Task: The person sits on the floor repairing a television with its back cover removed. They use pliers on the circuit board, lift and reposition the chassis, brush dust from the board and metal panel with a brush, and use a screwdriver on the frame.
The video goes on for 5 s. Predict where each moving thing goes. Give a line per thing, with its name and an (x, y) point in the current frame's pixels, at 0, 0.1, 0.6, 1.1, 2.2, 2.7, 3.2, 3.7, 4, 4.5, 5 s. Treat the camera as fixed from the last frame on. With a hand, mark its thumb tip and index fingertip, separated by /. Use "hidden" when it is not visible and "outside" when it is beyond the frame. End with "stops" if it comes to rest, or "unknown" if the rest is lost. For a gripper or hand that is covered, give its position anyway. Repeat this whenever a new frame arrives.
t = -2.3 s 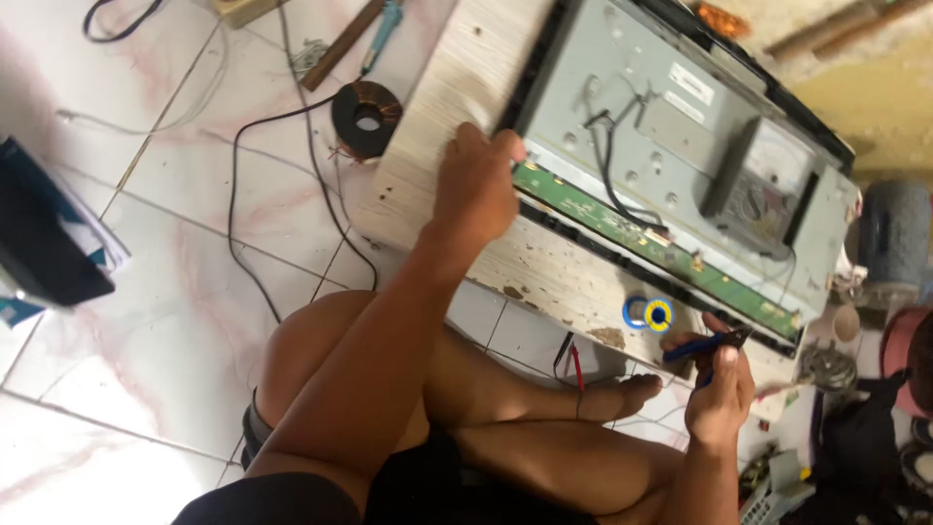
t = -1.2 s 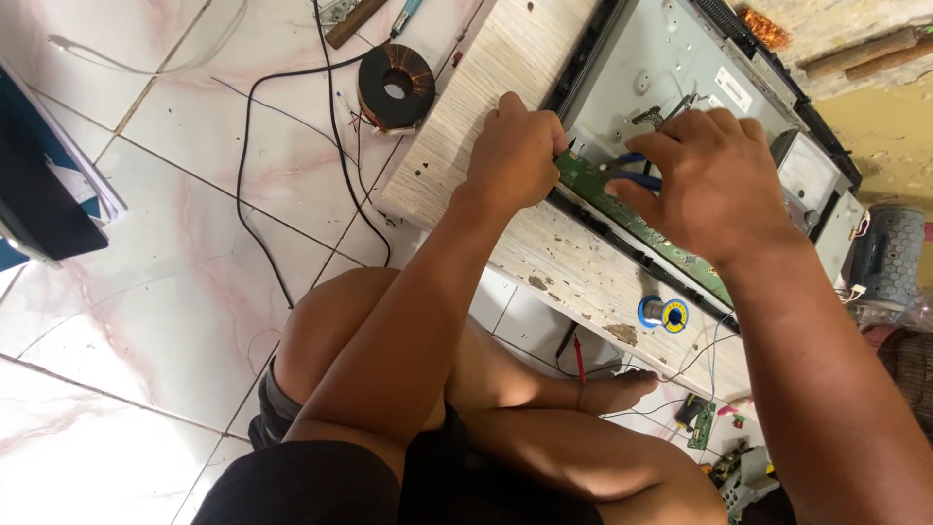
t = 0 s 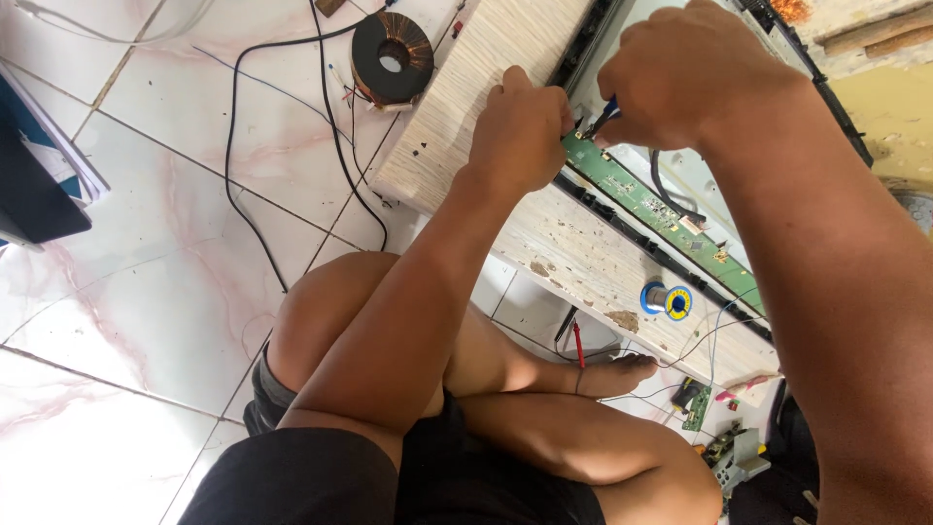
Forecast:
blue-handled pliers: (606, 112) (602, 113) (583, 130) (597, 123) (614, 136) (604, 121) (586, 126) (584, 117) (589, 117) (617, 127) (643, 137)
right hand: (603, 145)/(625, 107) (603, 141)/(636, 107) (591, 150)/(639, 127) (587, 147)/(620, 110) (596, 158)/(625, 120) (588, 147)/(625, 114) (588, 144)/(636, 121) (586, 141)/(646, 113) (591, 133)/(651, 113) (590, 130)/(638, 103) (611, 116)/(645, 144)

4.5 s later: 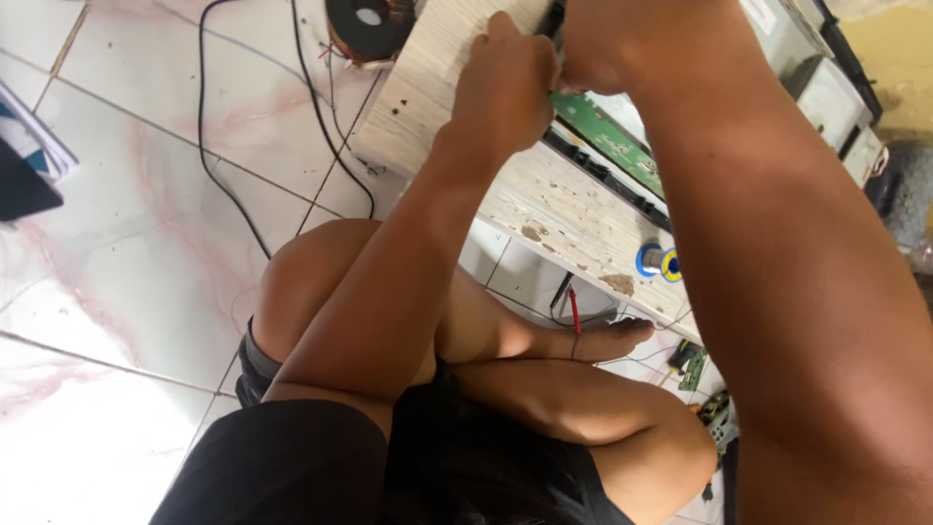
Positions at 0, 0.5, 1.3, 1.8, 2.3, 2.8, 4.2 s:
blue-handled pliers: (601, 83) (629, 93) (633, 65) (594, 51) (572, 45) (566, 62) (584, 57)
left hand: (540, 88)/(547, 76) (538, 94)/(549, 71) (530, 90)/(543, 70) (529, 94)/(536, 84) (532, 86)/(536, 79) (533, 86)/(535, 83) (525, 89)/(528, 75)
right hand: (572, 87)/(622, 56) (595, 71)/(632, 101) (622, 95)/(645, 49) (591, 81)/(608, 31) (585, 85)/(573, 41) (582, 83)/(596, 43) (588, 76)/(588, 40)

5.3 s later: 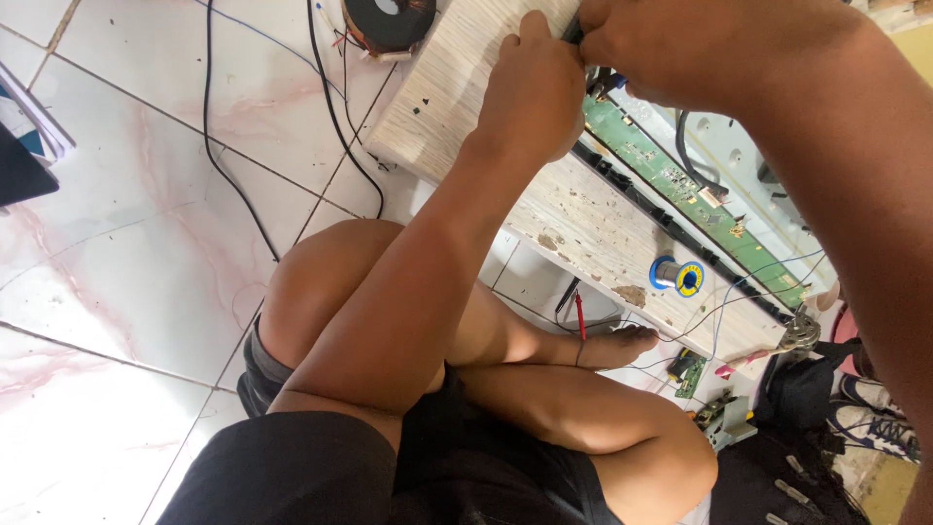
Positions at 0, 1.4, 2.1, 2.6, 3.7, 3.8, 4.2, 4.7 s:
blue-handled pliers: (606, 80) hidden (612, 132) (615, 140) (601, 126) (598, 124) (606, 129) (589, 123)
left hand: (559, 101)/(562, 81) (549, 96)/(549, 88) (547, 110)/(556, 97) (541, 113)/(550, 102) (546, 103)/(551, 102) (547, 105)/(553, 106) (547, 106)/(553, 105) (541, 104)/(543, 102)
right hand: (635, 65)/(602, 61) (610, 69)/(622, 69) (589, 138)/(623, 112) (592, 146)/(615, 136) (594, 137)/(631, 132) (593, 131)/(632, 138) (599, 122)/(626, 157) (578, 129)/(607, 126)

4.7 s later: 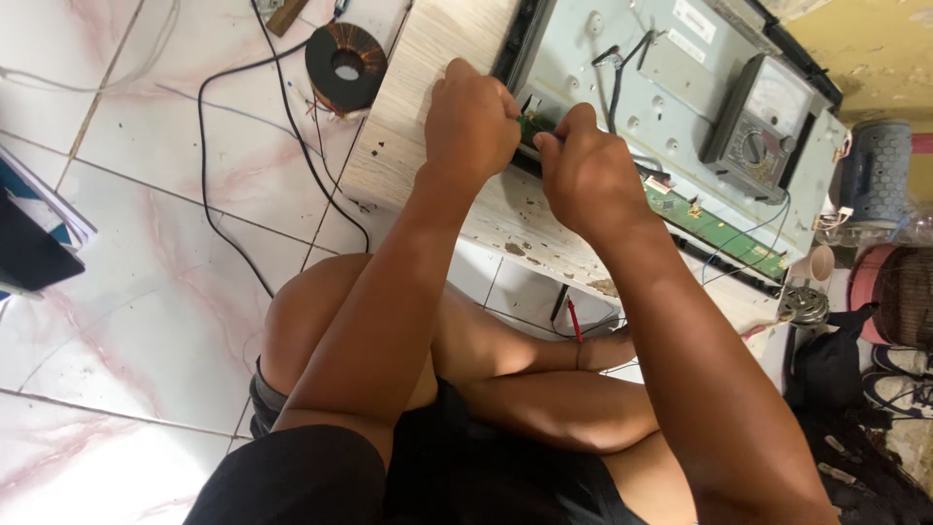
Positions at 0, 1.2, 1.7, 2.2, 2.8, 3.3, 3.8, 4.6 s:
blue-handled pliers: (551, 136) (570, 150) (569, 152) (580, 159) (589, 134) (570, 116) (551, 120) (542, 142)
left hand: (507, 121)/(508, 119) (507, 126)/(512, 121) (502, 130)/(509, 124) (504, 120)/(504, 122) (504, 127)/(506, 123) (516, 147)/(505, 128) (496, 134)/(499, 125) (505, 135)/(502, 118)
right hand: (541, 143)/(568, 138) (553, 150)/(571, 175) (548, 147)/(573, 171) (538, 132)/(570, 165) (579, 151)/(597, 137) (572, 136)/(588, 110) (574, 132)/(597, 113) (555, 171)/(575, 183)

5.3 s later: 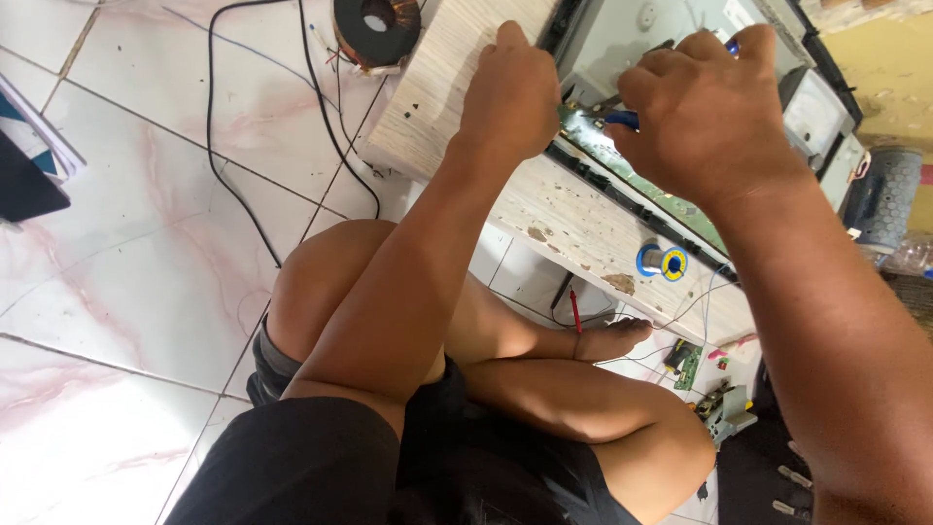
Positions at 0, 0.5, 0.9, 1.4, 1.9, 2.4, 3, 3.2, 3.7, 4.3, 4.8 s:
blue-handled pliers: (618, 114) (605, 92) (598, 90) (592, 97) (611, 78) (610, 82) (627, 87) (630, 89) (651, 86) (625, 121) (637, 136)
right hand: (619, 134)/(646, 106) (606, 114)/(634, 84) (608, 110)/(638, 83) (616, 104)/(630, 80) (608, 102)/(627, 73) (605, 102)/(636, 78) (613, 107)/(644, 86) (612, 107)/(646, 91) (629, 111)/(653, 80) (606, 116)/(637, 128) (596, 117)/(635, 142)

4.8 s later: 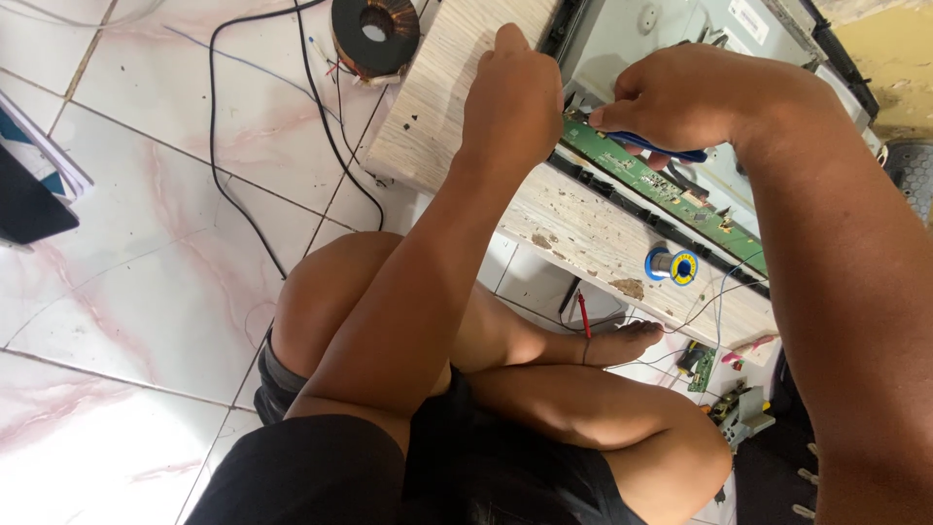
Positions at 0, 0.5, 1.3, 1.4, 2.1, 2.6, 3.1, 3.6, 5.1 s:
blue-handled pliers: (637, 140) (581, 121) (731, 243) (771, 290) (820, 387) (752, 384) (707, 350) (754, 396) (723, 469)
left hand: (546, 111)/(551, 108) (546, 102)/(537, 100) (564, 127)/(555, 108) (565, 136)/(553, 99) (593, 169)/(619, 91) (603, 174)/(637, 96) (580, 181)/(602, 115) (569, 173)/(581, 107) (489, 114)/(482, 66)
right hand: (593, 122)/(635, 145) (584, 128)/(628, 138) (705, 241)/(719, 240) (758, 285)/(769, 278) (825, 374)/(830, 369) (753, 375)/(760, 372) (708, 342)/(704, 339) (776, 403)/(754, 388) (729, 475)/(723, 465)

